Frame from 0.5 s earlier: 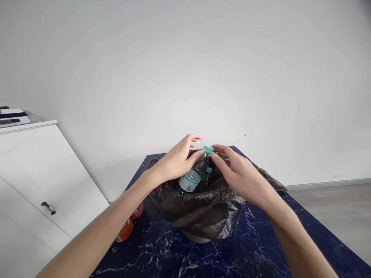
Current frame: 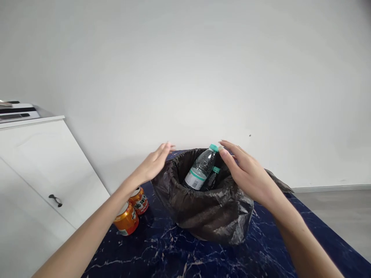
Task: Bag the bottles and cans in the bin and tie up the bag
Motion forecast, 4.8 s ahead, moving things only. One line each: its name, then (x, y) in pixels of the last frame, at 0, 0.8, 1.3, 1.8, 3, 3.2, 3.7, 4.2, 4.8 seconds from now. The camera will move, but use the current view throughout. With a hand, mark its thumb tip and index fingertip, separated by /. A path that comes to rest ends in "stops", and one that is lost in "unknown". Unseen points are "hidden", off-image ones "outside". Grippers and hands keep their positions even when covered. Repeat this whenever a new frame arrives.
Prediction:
orange soda can: (139, 202) (129, 162) (207, 169) (216, 184) (216, 184) (216, 184) (216, 184) (216, 184) hidden
orange soda can: (126, 220) (126, 220) (126, 220) (126, 220) (200, 166) (195, 173) stops
black trash bag with bottles and cans: (205, 207) (205, 207) (205, 207) (205, 207) (205, 207) (205, 207) (205, 207) (202, 195) (209, 178)
left hand: (169, 145)/(175, 147) (138, 168)/(122, 154) (218, 177)/(220, 147) (157, 157)/(153, 151) (214, 183)/(206, 128) (206, 159)/(196, 133) (160, 155)/(160, 155) (172, 152)/(166, 144) (154, 151)/(141, 147)
right hand: (219, 150)/(216, 144) (220, 150)/(216, 142) (231, 144)/(224, 140) (233, 143)/(225, 141) (234, 143)/(234, 132) (237, 141)/(235, 135) unknown

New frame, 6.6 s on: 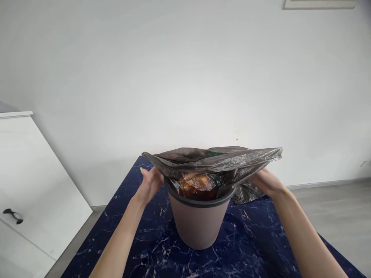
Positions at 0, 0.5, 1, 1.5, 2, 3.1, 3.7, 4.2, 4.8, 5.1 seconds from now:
black trash bag with bottles and cans: (206, 171) (204, 169) (202, 164) (209, 175) (199, 177) (180, 185) (180, 188) (203, 210) (192, 191) (192, 199)
left hand: (144, 164)/(170, 167) (179, 152)/(180, 149) (152, 141)/(153, 145) (185, 154)/(192, 170) (182, 163)/(187, 177) (156, 177)/(152, 189) (160, 177)/(169, 177) (181, 205)/(200, 196) (187, 188)/(184, 174) (181, 182)/(187, 187)
right hand: (244, 167)/(247, 160) (237, 148)/(227, 147) (258, 137)/(246, 129) (239, 149)/(229, 155) (197, 138)/(205, 154) (177, 147)/(187, 163) (181, 171)/(180, 177) (165, 200)/(171, 202) (165, 194)/(164, 194) (195, 190)/(189, 204)

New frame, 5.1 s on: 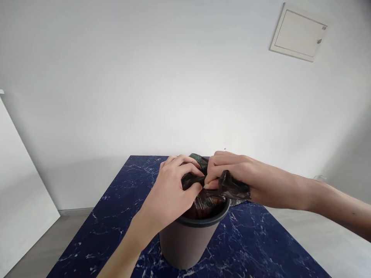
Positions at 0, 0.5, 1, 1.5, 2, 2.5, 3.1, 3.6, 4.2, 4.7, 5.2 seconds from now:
black trash bag with bottles and cans: (208, 195) (209, 189) (198, 195) (194, 196) (186, 195) (183, 189) (287, 164) (290, 242) (282, 236) stops
brown plastic waste bin: (188, 233) (188, 233) (188, 233) (188, 233) (188, 233) (184, 235) (188, 221) (191, 200) (196, 195) stops
left hand: (198, 180)/(203, 184) (208, 186)/(206, 173) (203, 168)/(200, 178) (178, 169)/(174, 175) (179, 164)/(171, 174) (183, 228)/(165, 151) (191, 226)/(187, 214) (195, 194)/(191, 198) (202, 194)/(196, 188) (205, 194)/(204, 180) (206, 195)/(211, 181)
right hand: (217, 185)/(212, 197) (226, 159)/(217, 169) (214, 172)/(211, 189) (221, 198)/(211, 187) (187, 195)/(194, 186) (194, 170)/(199, 174) (339, 140)/(337, 144) (306, 212)/(318, 223) (294, 210)/(300, 200) (218, 182)/(214, 181) unknown

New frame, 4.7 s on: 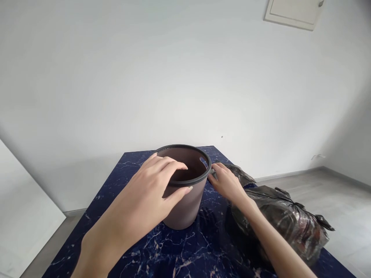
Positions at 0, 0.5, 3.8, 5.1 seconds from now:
left hand: (188, 188)/(188, 172) (189, 190)/(194, 174) (114, 135)/(126, 145) (131, 209)/(135, 208)

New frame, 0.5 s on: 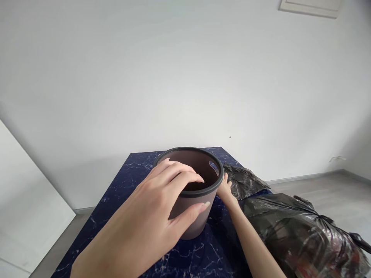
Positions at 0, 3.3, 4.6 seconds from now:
left hand: (201, 203)/(207, 183) (116, 138)/(130, 148) (130, 252)/(138, 232)

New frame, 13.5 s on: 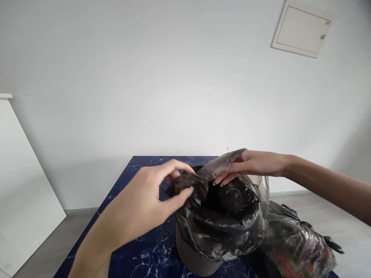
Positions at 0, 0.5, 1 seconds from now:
empty black trash bag: (223, 207) (212, 192) (210, 200)
left hand: (191, 190)/(192, 175) (163, 167)/(161, 159) (169, 187)/(170, 175)
right hand: (221, 170)/(213, 179) (213, 150)/(208, 158) (215, 167)/(217, 171)

